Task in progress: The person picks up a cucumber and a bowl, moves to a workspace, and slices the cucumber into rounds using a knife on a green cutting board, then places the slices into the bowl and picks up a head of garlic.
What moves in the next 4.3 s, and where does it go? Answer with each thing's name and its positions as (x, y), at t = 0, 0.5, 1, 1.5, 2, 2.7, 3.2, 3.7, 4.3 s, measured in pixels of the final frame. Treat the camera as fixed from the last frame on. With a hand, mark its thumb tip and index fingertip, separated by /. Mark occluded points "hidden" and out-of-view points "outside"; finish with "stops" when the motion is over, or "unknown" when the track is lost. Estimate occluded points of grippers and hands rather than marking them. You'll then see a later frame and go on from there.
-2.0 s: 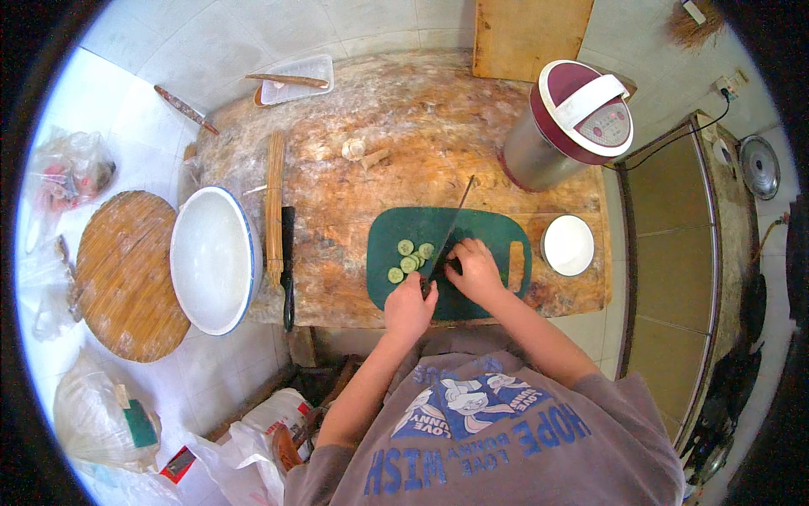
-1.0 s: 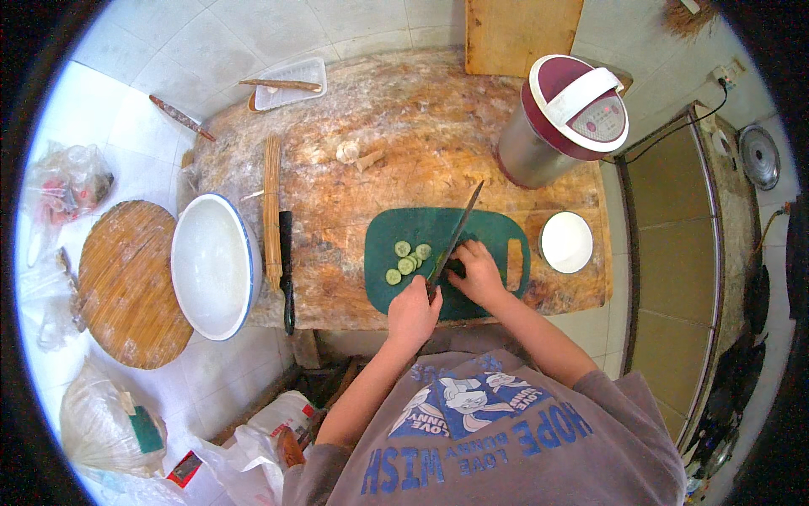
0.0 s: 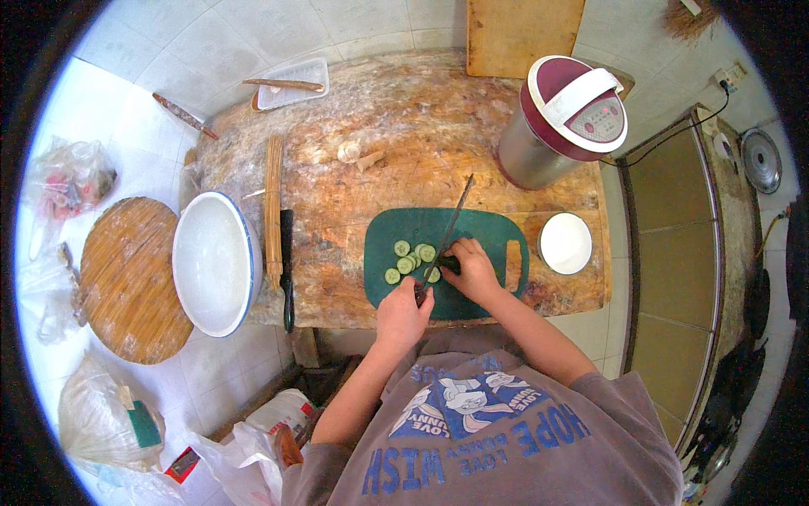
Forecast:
cleaver with wooden handle: (447, 235) (463, 229) (432, 212) (460, 227) (463, 233) (421, 273) (426, 289) (424, 287) (401, 308)
cucumber: (453, 263) (465, 262) (463, 260) (467, 261) (468, 262) hidden hidden hidden (479, 263)
left hand: (430, 290)/(414, 292) (451, 284)/(435, 287) (430, 267)/(416, 271) (447, 285)/(432, 286) (453, 288)/(437, 291) (398, 307)/(394, 285) (393, 310)/(395, 291) (390, 314)/(395, 296) (355, 346)/(349, 332)
right hand: (448, 270)/(451, 255) (461, 271)/(461, 254) (457, 268)/(460, 252) (459, 267)/(465, 251) (462, 272)/(464, 251) (434, 249)/(439, 238) (404, 268)/(410, 252) (403, 263)/(413, 248) (426, 242)/(426, 238)

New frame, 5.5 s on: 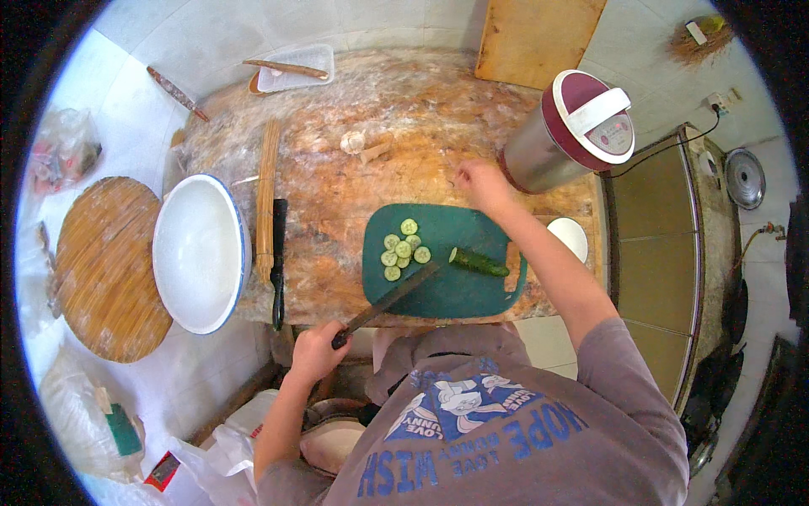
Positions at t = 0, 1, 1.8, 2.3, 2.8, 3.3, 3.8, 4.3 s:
cleaver with wooden handle: (396, 295) (383, 272) (453, 237) (464, 242) (463, 244) (460, 240) stops
cucumber: (478, 262) (478, 262) (458, 261) stops
left hand: (349, 339)/(342, 332) (356, 330)/(346, 325) (431, 296)/(418, 292) (442, 301)/(430, 295) (443, 303)/(430, 298) (441, 297)/(427, 296) (440, 287)/(426, 286) (443, 292)/(427, 293)
right hand: (458, 184)/(458, 180) (468, 173)/(479, 181) (453, 271)/(457, 255) stops

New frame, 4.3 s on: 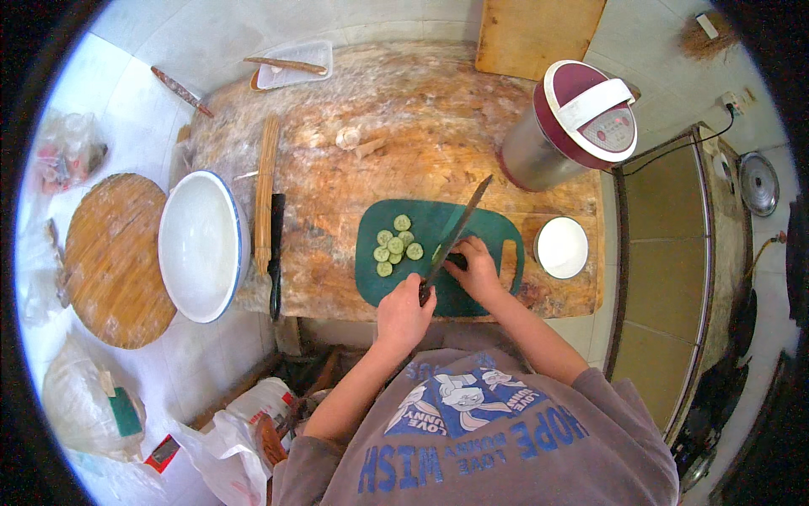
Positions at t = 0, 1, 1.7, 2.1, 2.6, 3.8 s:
left hand: (433, 289)/(417, 290) (432, 282)/(416, 279) stops
right hand: (448, 265)/(453, 251) (447, 264)/(457, 252) (447, 265)/(455, 252) (446, 265)/(455, 251) (447, 265)/(454, 251) (440, 294)/(435, 282)

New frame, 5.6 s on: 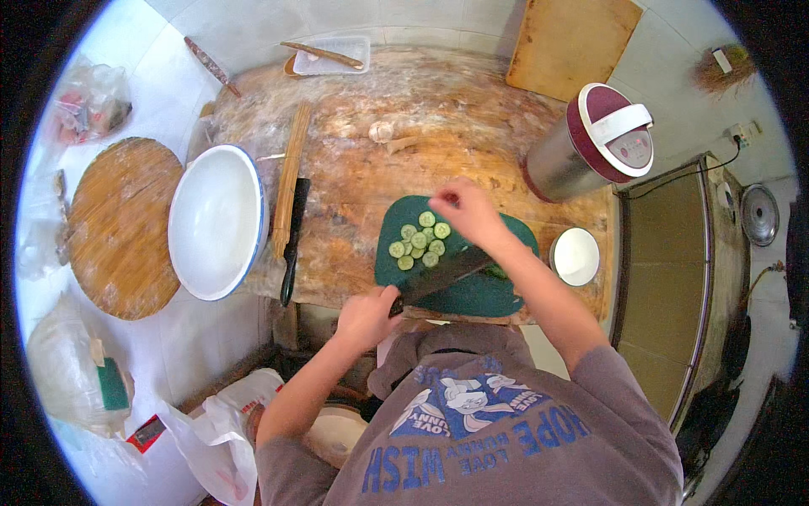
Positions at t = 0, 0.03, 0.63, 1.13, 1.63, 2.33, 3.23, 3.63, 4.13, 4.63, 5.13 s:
cleaver with wooden handle: (439, 276) (441, 277) (432, 259) (477, 247) (478, 250) (469, 233) (477, 236) (477, 228) (480, 236) (473, 227) (480, 229)
cucumber: (494, 269) (494, 269) (477, 259) stops
left hand: (397, 316)/(389, 299) (396, 319)/(387, 304) (403, 312)/(389, 305) (443, 296)/(430, 290) (446, 300)/(434, 294) (446, 281)/(432, 280) (450, 284)/(436, 282) (449, 280)/(435, 278) (451, 287)/(437, 284) (449, 276)/(435, 274) (453, 281)/(439, 279)
right hand: (433, 202)/(444, 201) (447, 199)/(456, 198) (473, 270)/(479, 253) stops

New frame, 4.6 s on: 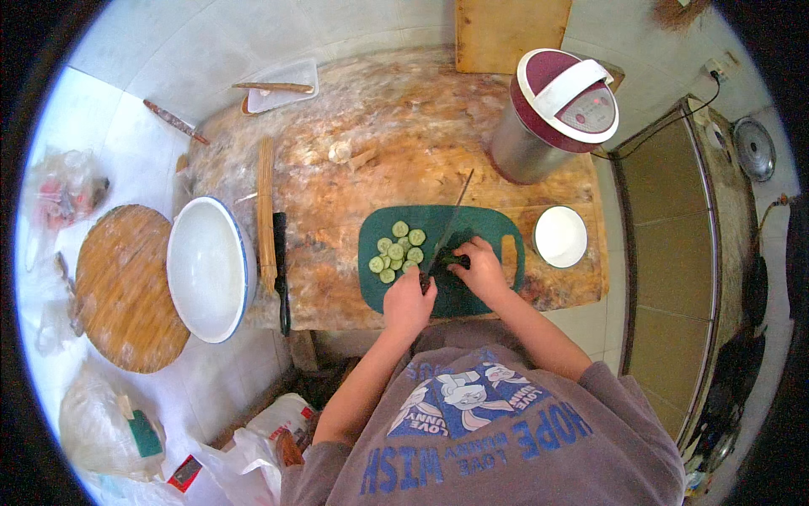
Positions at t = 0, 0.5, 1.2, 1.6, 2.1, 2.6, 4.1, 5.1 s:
cleaver with wooden handle: (447, 226) (453, 228) (455, 224) (460, 229) (459, 227) (419, 259) (424, 279) (372, 250)
left hand: (432, 280)/(418, 281) (435, 286)/(421, 286) (438, 280)/(423, 281) (439, 287)/(425, 286) (440, 280)/(425, 281) (395, 304)/(386, 291) (386, 309)/(383, 301) (365, 307)/(348, 300)
right hand: (454, 269)/(458, 253) (453, 268)/(459, 252) (453, 268)/(460, 253) (454, 270)/(458, 253) (454, 269)/(459, 251) (442, 265)/(451, 251) (410, 287)/(414, 263) (426, 238)/(418, 219)

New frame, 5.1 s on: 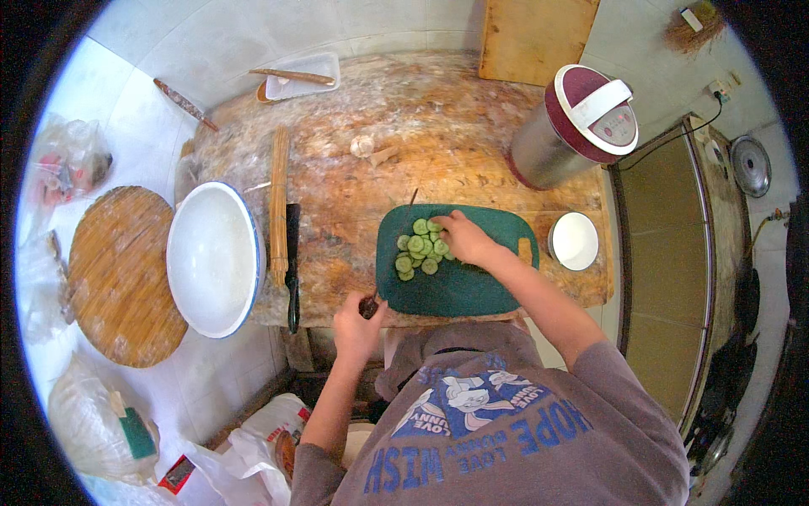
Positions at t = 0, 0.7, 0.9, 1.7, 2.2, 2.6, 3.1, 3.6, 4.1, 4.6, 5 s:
cleaver with wooden handle: (392, 248) (352, 231) stops
small white bowl: (574, 240) (574, 240) (574, 240) (574, 240) (574, 240) (571, 242) (540, 238) (443, 188) (456, 179) stops
handful of cucumber slices: hidden hidden hidden hidden (488, 224) (557, 243) (530, 244) (435, 198) (445, 187) stops
handful of cucumber slices: hidden hidden hidden (407, 265) (386, 267) (382, 259) (389, 258) (388, 228) (454, 168) stops
left hand: (382, 305)/(364, 298) (349, 285)/(333, 272) (353, 280)/(342, 269) (413, 273)/(406, 236) (391, 270)/(392, 247) (390, 262)/(385, 238) (397, 264)/(391, 239) (400, 228)/(394, 216) (403, 229)/(396, 204) (426, 277)/(422, 235) (411, 261)/(412, 235)
right hand: (443, 239)/(435, 219) (452, 264)/(432, 219) (452, 256)/(434, 220) (441, 256)/(436, 236) (497, 230)/(496, 215) (579, 243)/(588, 233) (564, 246)/(564, 246) (470, 192)/(470, 196) (479, 184)/(479, 192) (442, 260)/(431, 231) (433, 263)/(428, 228)

